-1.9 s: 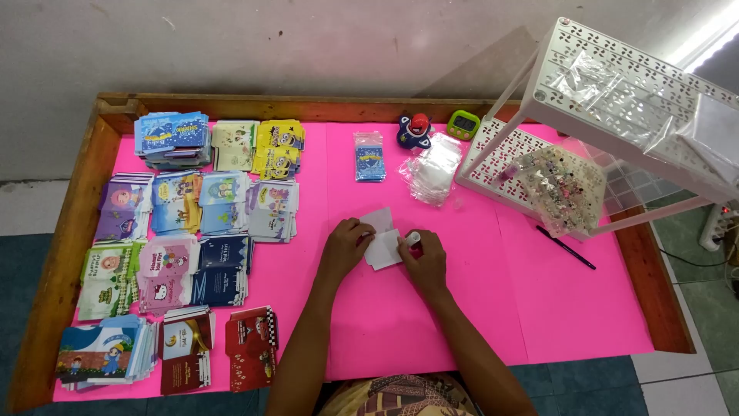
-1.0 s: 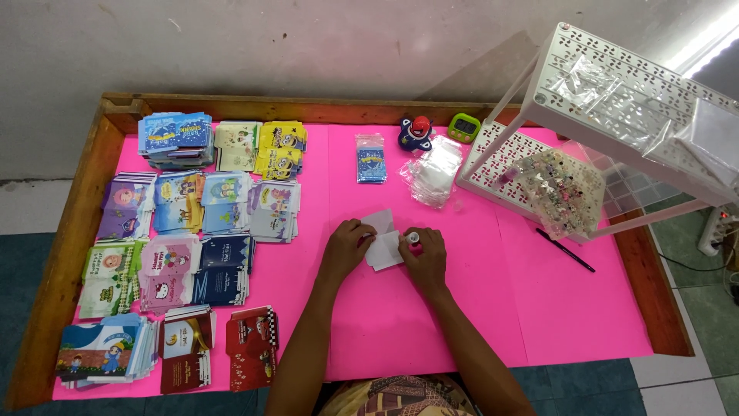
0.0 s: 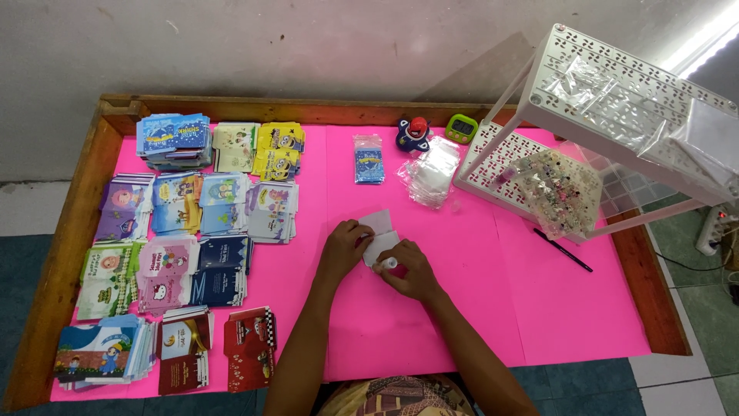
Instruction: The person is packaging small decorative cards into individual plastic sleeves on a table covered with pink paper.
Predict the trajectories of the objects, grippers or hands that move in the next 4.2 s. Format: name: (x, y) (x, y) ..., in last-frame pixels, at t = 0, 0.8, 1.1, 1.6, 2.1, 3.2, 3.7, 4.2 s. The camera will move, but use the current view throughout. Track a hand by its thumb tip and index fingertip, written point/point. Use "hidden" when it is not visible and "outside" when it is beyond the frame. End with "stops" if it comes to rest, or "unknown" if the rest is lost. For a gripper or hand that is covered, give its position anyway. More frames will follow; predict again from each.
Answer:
glue stick: (387, 265) (411, 241) (411, 243) (395, 256) (397, 252) (409, 236) (396, 258) (417, 238)
right hand: (377, 265)/(378, 261) (400, 238)/(405, 237) (399, 240)/(403, 239) (382, 258)/(387, 252) (386, 253)/(391, 250) (398, 234)/(403, 230) (387, 258)/(390, 255) (411, 241)/(421, 233)

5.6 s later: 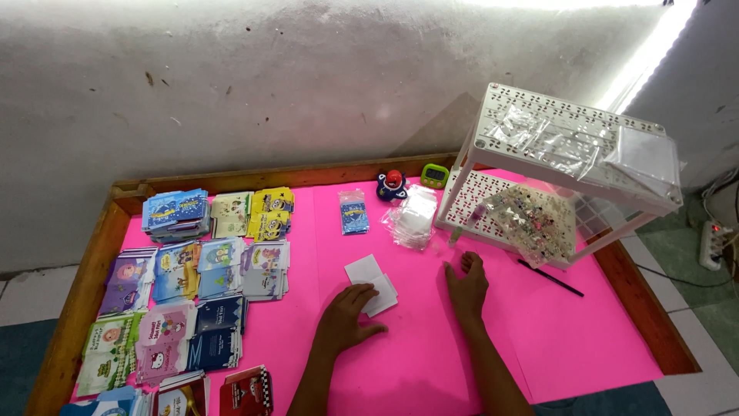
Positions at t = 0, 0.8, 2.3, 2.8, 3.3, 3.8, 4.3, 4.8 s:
left hand: (387, 328)/(377, 293) (367, 304)/(370, 289) (359, 317)/(370, 284) (358, 317)/(369, 286) (358, 318)/(369, 286) (358, 316)/(368, 286) (359, 317)/(370, 286) (378, 315)/(377, 294)
right hand: (446, 264)/(464, 255) (386, 299)/(389, 295) (375, 309)/(385, 309) (392, 301)/(402, 303) (400, 299)/(408, 301) (372, 312)/(383, 311) (384, 309)/(395, 307) (395, 294)/(400, 281)

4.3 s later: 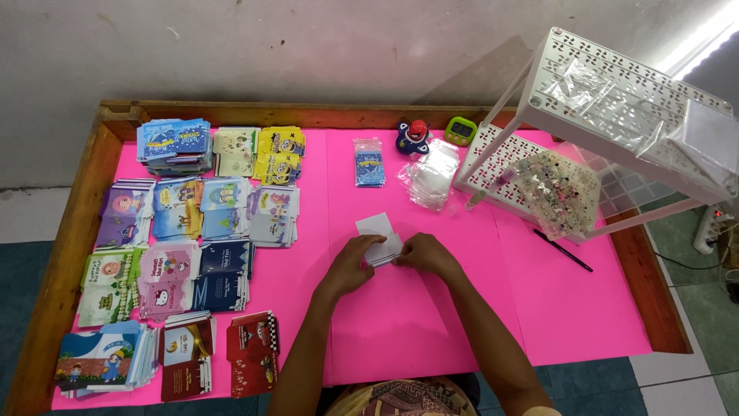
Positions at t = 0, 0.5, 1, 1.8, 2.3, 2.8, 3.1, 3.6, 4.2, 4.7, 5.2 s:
white and lilac cartoon paper envelope: (379, 238) (380, 242) (390, 263) (392, 267) (392, 266) (392, 265) (393, 266) (392, 266) (390, 269) stops
left hand: (368, 270)/(382, 241) (389, 270)/(389, 250) (388, 254)/(386, 240) (387, 257)/(385, 249) stops
right hand: (393, 264)/(404, 263) (408, 251)/(412, 238) (400, 254)/(396, 237) (404, 257)/(397, 248) (408, 260)/(397, 248) (410, 259)/(396, 245) (410, 259)/(397, 247) (409, 259)/(400, 247) (397, 253)/(397, 246) stops

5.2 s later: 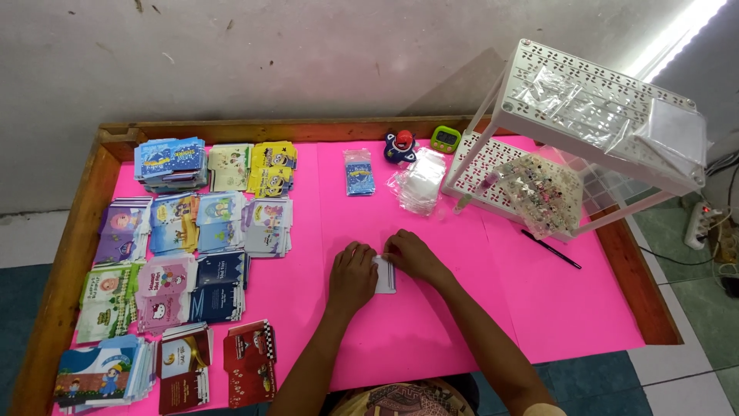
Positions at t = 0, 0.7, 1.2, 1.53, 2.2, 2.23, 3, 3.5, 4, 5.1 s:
white and lilac cartoon paper envelope: (382, 275) (382, 279) (379, 275) (378, 281) (381, 284) (381, 283) (378, 290) (382, 284) (379, 290) (367, 252)
left hand: (374, 264)/(374, 255) (374, 264)/(375, 257) (368, 255)/(365, 259) (371, 257)/(369, 258) (373, 261)/(371, 262) (373, 261)/(371, 262) (375, 262)/(373, 260) (372, 266)/(369, 267) (375, 265)/(372, 264) (350, 240)/(347, 239)
right hand: (386, 257)/(387, 251) (386, 262)/(390, 258) (382, 245)/(381, 246) (378, 250)/(376, 251) (382, 249)/(380, 252) (383, 248)/(381, 252) (378, 256)/(379, 260) (385, 248)/(385, 251) (378, 255)/(378, 259) (384, 255)/(378, 238)

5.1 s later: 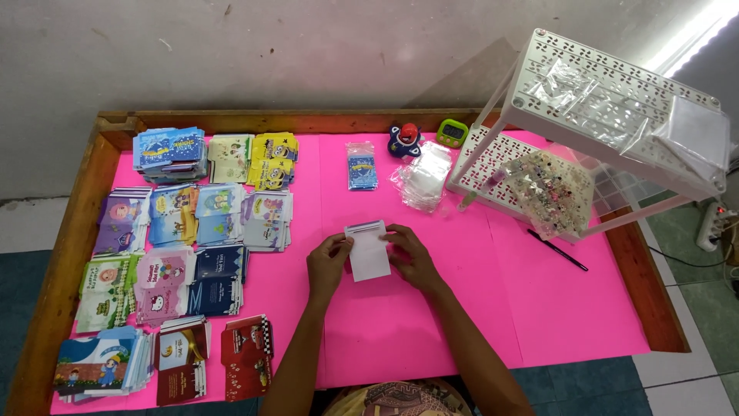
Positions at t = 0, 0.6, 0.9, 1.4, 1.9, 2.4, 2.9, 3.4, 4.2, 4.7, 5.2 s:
white and lilac cartoon paper envelope: (368, 251) (381, 239) (385, 241) (384, 237) (369, 267) (375, 275) (365, 266) (357, 260) (370, 244) (366, 250) (370, 239)
left hand: (351, 238)/(349, 236) (368, 252)/(364, 240) (361, 248)/(369, 242) (375, 250)/(370, 248) (374, 254)/(370, 243) (376, 254)/(375, 251) (361, 245)/(363, 246) (348, 239)/(350, 241) (363, 243)/(356, 236) (362, 242)/(358, 241) (374, 248)/(370, 250)
right hand: (386, 254)/(380, 236) (385, 246)/(390, 239) (387, 247)/(400, 228) (389, 243)/(390, 244) (376, 263)/(374, 261) (380, 259)/(377, 256) (380, 262)/(381, 263) (380, 262)/(379, 251) (379, 259)/(382, 250) (382, 257)/(384, 254) (382, 250)/(385, 247)

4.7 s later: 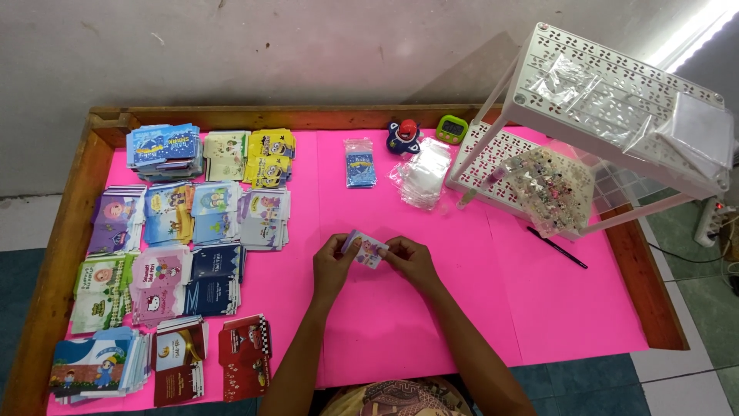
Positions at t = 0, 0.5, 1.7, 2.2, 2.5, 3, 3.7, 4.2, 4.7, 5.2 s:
left hand: (361, 241)/(356, 240) (373, 248)/(369, 250) (369, 248)/(360, 241) (368, 248)/(363, 241) (370, 249)/(364, 242) (369, 249)/(364, 241) (366, 248)/(361, 239) (366, 248)/(358, 235) (362, 247)/(352, 230) (364, 248)/(355, 230)
right hand: (380, 256)/(383, 253) (381, 249)/(383, 246) (382, 251)/(385, 242) (384, 250)/(386, 242) (384, 250)/(388, 238) (385, 250)/(387, 241) (383, 252)/(386, 246) stops

